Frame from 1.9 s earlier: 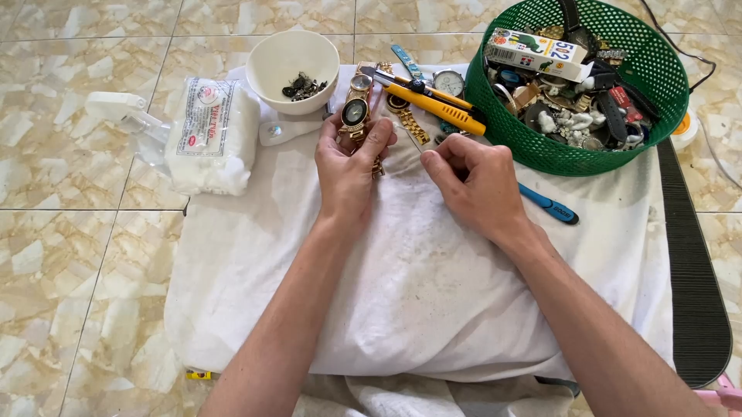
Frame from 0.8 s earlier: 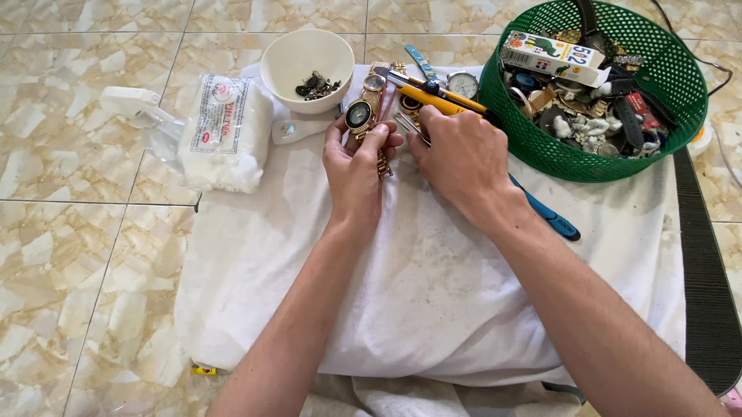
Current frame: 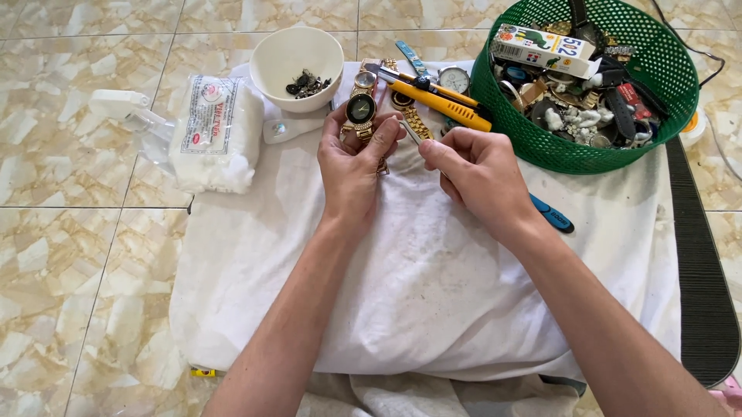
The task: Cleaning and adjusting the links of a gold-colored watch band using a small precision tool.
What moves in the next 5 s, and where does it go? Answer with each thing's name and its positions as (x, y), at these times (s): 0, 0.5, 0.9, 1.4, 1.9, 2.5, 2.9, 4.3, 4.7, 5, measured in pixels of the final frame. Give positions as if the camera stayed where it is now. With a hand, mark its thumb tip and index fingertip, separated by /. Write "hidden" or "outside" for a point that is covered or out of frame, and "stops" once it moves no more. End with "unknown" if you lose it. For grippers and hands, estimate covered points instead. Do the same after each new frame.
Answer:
gold watch with black dial: (361, 111) (335, 120) (308, 147) (307, 147) (360, 128) (367, 129) (369, 131) (398, 118) (402, 119) (407, 118)
metal tweezers with cotton tip: (420, 141) (429, 146) (440, 146) (390, 163) (429, 142) (432, 151) (432, 151) (444, 141) stops
left hand: (397, 119)/(366, 99) (359, 115)/(339, 114) (337, 121)/(304, 131) (341, 129)/(301, 131) (401, 108)/(374, 112) (413, 110)/(383, 113) (416, 113)/(385, 109) (422, 127)/(389, 120) (387, 111)/(402, 108) (391, 109)/(407, 105)
right hand: (426, 143)/(425, 168) (435, 147)/(430, 169) (434, 146)/(435, 164) (386, 171)/(401, 174) (436, 143)/(433, 165) (438, 153)/(433, 172) (437, 152)/(432, 173) (450, 147)/(445, 163) stops

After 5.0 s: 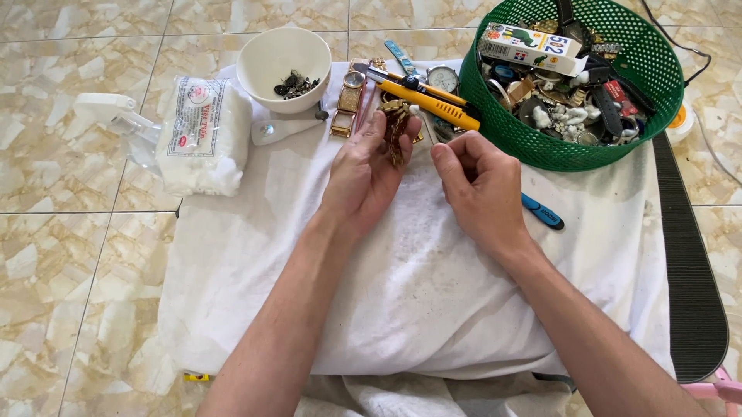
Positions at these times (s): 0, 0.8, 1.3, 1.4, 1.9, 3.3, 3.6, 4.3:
metal tweezers with cotton tip: (432, 139) (428, 146) (426, 145) (422, 146) (422, 148) (422, 157) stops
left hand: (377, 110)/(394, 105) (389, 115)/(402, 118) (390, 119)/(403, 122) (389, 115)/(406, 119) (386, 108)/(397, 139) (377, 110)/(418, 112) stops
right hand: (439, 145)/(435, 162) (436, 152)/(432, 162) (435, 152)/(430, 162) (432, 154)/(428, 164) (430, 154)/(429, 163) (429, 161)/(436, 172) stops

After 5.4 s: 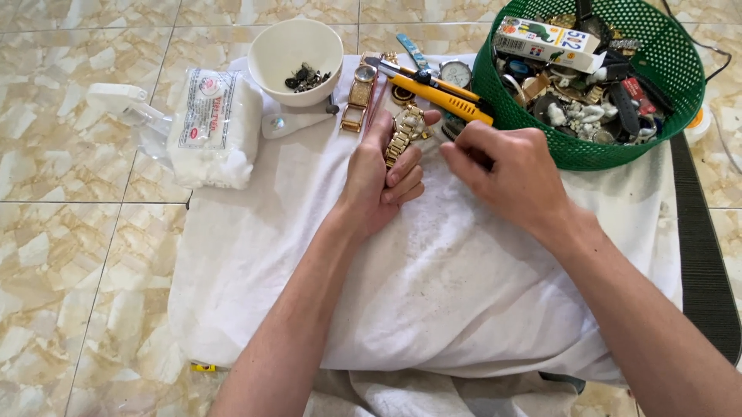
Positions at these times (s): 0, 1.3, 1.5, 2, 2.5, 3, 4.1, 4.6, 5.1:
gold watch with black dial: (407, 125) (406, 124) (404, 125) (406, 124) (407, 125) (421, 131) stops
metal tweezers with cotton tip: (444, 142) (434, 156) (437, 156) (436, 144) (447, 140) (452, 139) (453, 148) (440, 165) (441, 161)
left hand: (383, 101)/(428, 122) (391, 112)/(438, 112) (392, 114)/(434, 110) (392, 113)/(437, 112) (423, 136)/(431, 137) (425, 149)/(434, 137) (408, 135)/(426, 130) (405, 136)/(422, 123) (405, 127)/(421, 130)
right hand: (450, 147)/(460, 155) (437, 160)/(445, 166) (441, 160)/(450, 167) (446, 147)/(454, 158) (456, 144)/(462, 150) (461, 144)/(467, 160) (461, 151)/(465, 164) (446, 170)/(457, 178) (447, 165)/(458, 176)

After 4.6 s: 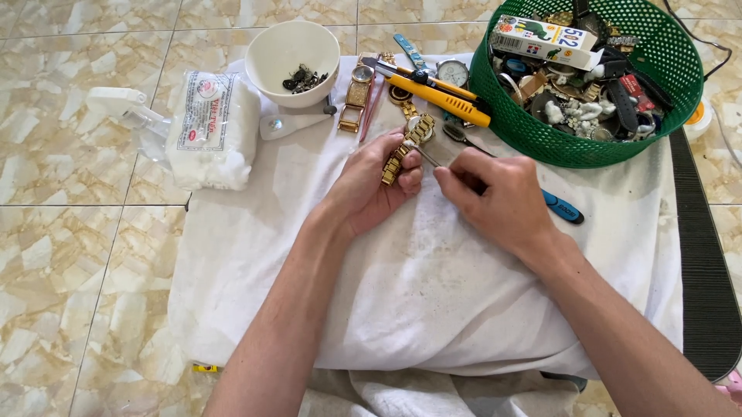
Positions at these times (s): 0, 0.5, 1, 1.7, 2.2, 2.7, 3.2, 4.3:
metal tweezers with cotton tip: (437, 164) (438, 160) (439, 157) (441, 151) (440, 149) (441, 151) (447, 146) (451, 140)
left hand: (402, 136)/(419, 123) (402, 127)/(419, 129) (408, 135)/(418, 133) (406, 130)/(418, 143) (407, 135)/(415, 137) (408, 135)/(415, 134) (408, 119)/(428, 125) (413, 133)/(420, 115)
right hand: (443, 169)/(454, 177) (444, 164)/(455, 175) (447, 162)/(454, 170) (446, 157)/(456, 168) (447, 153)/(457, 165) (446, 157)/(454, 166) (454, 148)/(459, 156) (454, 144)/(448, 140)

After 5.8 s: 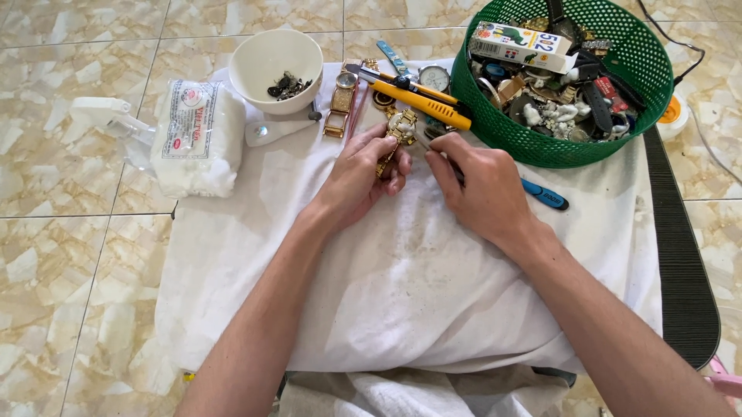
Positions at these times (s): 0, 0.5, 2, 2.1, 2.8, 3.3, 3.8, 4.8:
metal tweezers with cotton tip: (431, 148) (431, 148) (429, 157) (426, 159) (428, 163) (421, 163) (424, 157) (429, 152)
left hand: (392, 140)/(410, 128) (392, 134)/(409, 133) (391, 121)/(408, 137) (384, 122)/(404, 135) (386, 126)/(395, 135) (387, 123)/(396, 133) (387, 127)/(401, 125) (379, 120)/(420, 122)
right hand: (435, 154)/(427, 148) (433, 151)/(429, 148) (428, 160)/(424, 156) (427, 161)/(423, 158) (422, 167)/(420, 163) (422, 162)/(416, 160) (423, 158)/(419, 159) (431, 153)/(430, 155)

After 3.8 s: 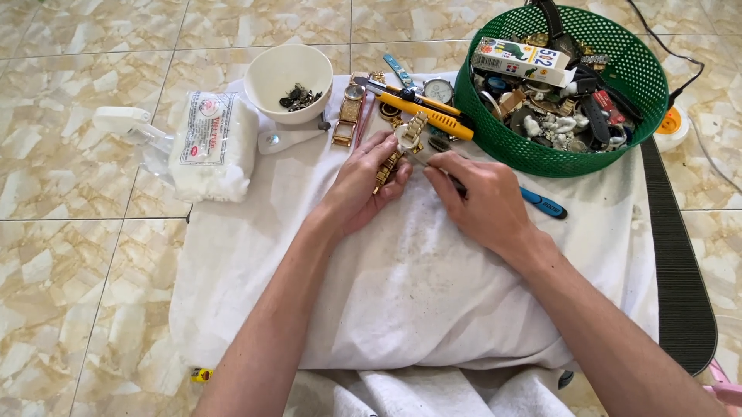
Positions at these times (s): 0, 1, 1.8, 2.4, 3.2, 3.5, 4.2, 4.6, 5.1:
gold watch with black dial: (407, 139) (404, 133) (407, 136) (416, 131) (412, 132) (413, 130) (407, 125) (411, 127) (417, 120)
metal tweezers with cotton tip: (428, 166) (432, 161) (427, 164) (430, 161) (427, 167) (438, 160) (430, 165) (429, 168) (441, 156)
left hand: (392, 137)/(406, 135) (385, 130)/(424, 132) (350, 102)/(425, 132) (413, 152)/(427, 136) (402, 148)/(422, 132) (406, 154)/(426, 132) (399, 147)/(416, 129) (405, 147)/(420, 137) (420, 163)/(425, 136)
right hand: (427, 166)/(423, 167) (435, 161)/(434, 163) (429, 165)/(427, 168) (429, 158)/(426, 161) (430, 169)/(428, 168) (436, 162)/(433, 162) (435, 169)/(436, 172) (430, 171)/(432, 175) (441, 159)/(439, 164)

